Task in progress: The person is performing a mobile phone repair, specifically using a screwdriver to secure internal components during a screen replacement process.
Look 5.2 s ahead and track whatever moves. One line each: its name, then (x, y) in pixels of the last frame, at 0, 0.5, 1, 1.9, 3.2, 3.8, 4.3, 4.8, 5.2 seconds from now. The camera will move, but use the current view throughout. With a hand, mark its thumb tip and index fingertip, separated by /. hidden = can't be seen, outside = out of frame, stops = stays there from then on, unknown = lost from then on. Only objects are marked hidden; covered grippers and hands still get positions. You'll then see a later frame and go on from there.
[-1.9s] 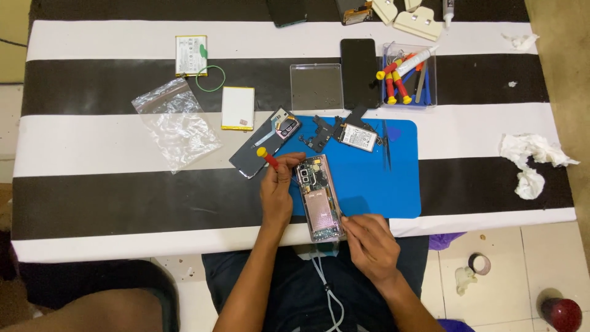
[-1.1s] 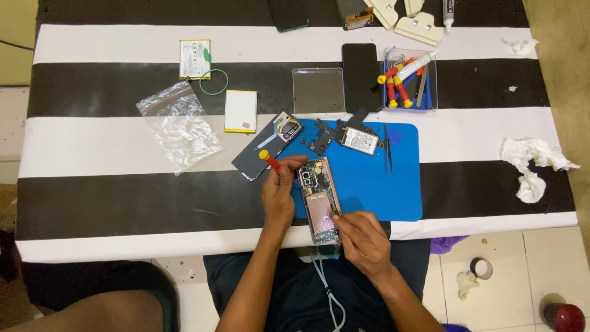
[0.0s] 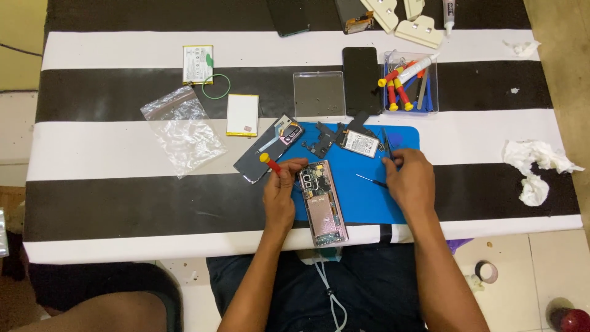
dark metal tweezers: (387, 148) (369, 193) (359, 209) (365, 223) (355, 231) (363, 213) (367, 221) (362, 246) (355, 252)
right hand: (386, 159)/(395, 155) (352, 197)/(357, 198) (345, 203)/(352, 213) (351, 216)/(357, 227) (342, 228)/(349, 230) (350, 206)/(356, 218) (352, 217)/(358, 220) (348, 243)/(356, 240) (346, 251)/(351, 241)

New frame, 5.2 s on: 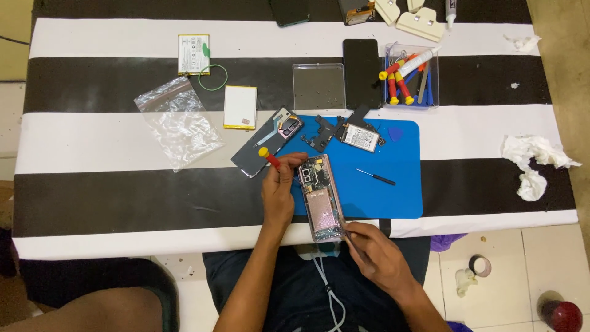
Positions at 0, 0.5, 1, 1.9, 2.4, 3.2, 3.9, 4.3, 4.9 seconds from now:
dark metal tweezers: (356, 246) (359, 222) (356, 256) (356, 250) (358, 252) (352, 193) (349, 188) (345, 196) (339, 199)
right hand: (346, 245)/(352, 235) (346, 231)/(343, 212) (345, 243)/(346, 238) (343, 238)/(346, 236) (343, 239)/(347, 237) (339, 190)/(342, 187) (337, 189)/(338, 185) (332, 195)/(333, 192) (325, 196)/(328, 193)

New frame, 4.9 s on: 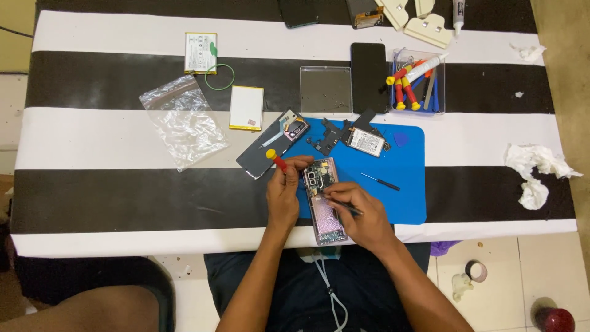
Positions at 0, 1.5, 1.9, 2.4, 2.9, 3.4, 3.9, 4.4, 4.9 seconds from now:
dark metal tweezers: (344, 204) (353, 180) (351, 182) (346, 196) (348, 204) (346, 181) (345, 179) (337, 213) (330, 220)
right hand: (329, 201)/(332, 198) (341, 188)/(351, 172) (337, 189)/(345, 178) (330, 201)/(340, 194) (332, 200)/(343, 199) (335, 189)/(347, 175) (332, 186)/(342, 175) (321, 206)/(328, 208) (320, 209)/(324, 218)

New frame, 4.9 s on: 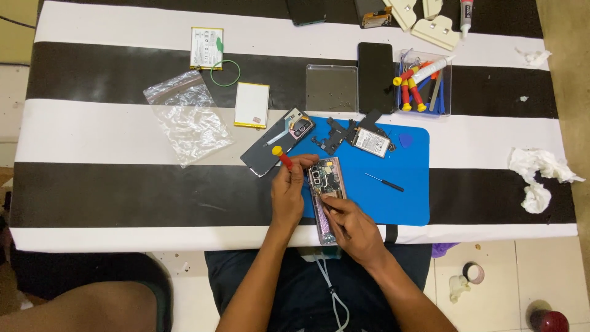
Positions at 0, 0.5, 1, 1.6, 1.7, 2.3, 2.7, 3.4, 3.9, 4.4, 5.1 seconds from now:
dark metal tweezers: (335, 220) (334, 226) (338, 225) (333, 224) (334, 226) (349, 214) (351, 211) (352, 218) (348, 220) (368, 206) (381, 197)
right hand: (324, 210)/(329, 218) (325, 211)/(331, 228) (329, 212)/(334, 227) (325, 210)/(330, 223) (324, 213)/(331, 227) (335, 207)/(346, 210) (334, 210)/(345, 208) (332, 214)/(344, 213) (328, 213)/(340, 214) (345, 201)/(356, 201) (358, 189)/(370, 191)

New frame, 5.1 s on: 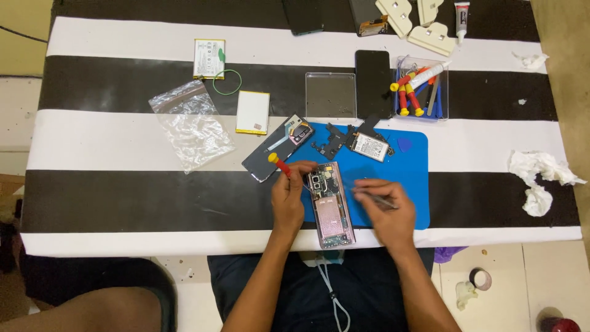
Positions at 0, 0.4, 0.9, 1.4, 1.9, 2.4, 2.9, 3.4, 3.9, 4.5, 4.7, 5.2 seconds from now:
red and yellow screwdriver: (280, 165) (287, 167) (286, 159) (279, 163) (332, 187) (372, 179) (367, 177) (348, 174) (350, 176) (338, 168) (334, 171) (331, 169)
small black screwdriver: (382, 186) (382, 186) (392, 162) stops
dark metal tweezers: (375, 197) (391, 175) (387, 175) (377, 171) (394, 183) stops
left hand: (293, 169)/(310, 170) (305, 173)/(303, 158) (300, 168)/(291, 151) (295, 170)/(284, 161) (331, 194)/(326, 183) (328, 198)/(306, 170) (319, 195)/(314, 177) (321, 195)/(317, 189) (319, 193)/(316, 194) stops
right hand: (357, 192)/(369, 193) (381, 175)/(401, 162) (374, 175)/(389, 165) (375, 175)/(381, 170) (325, 195)/(331, 173) (360, 179)/(373, 166) (355, 183)/(386, 157) (336, 178)/(362, 158) (336, 178)/(364, 160) (329, 174)/(340, 153) (328, 175)/(330, 158) (324, 174)/(326, 162)

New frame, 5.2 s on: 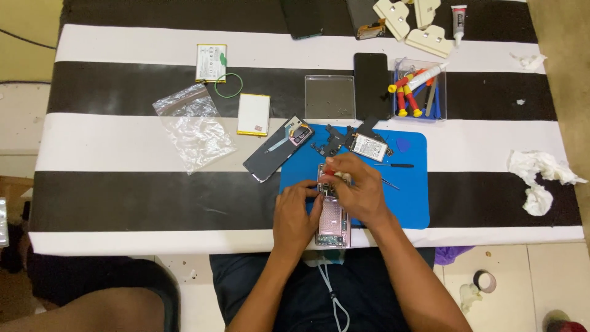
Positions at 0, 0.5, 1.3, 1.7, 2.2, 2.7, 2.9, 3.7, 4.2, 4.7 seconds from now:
left hand: (318, 195)/(314, 197) (318, 195)/(314, 197) (318, 196)/(314, 195) (321, 198)/(315, 183) stops

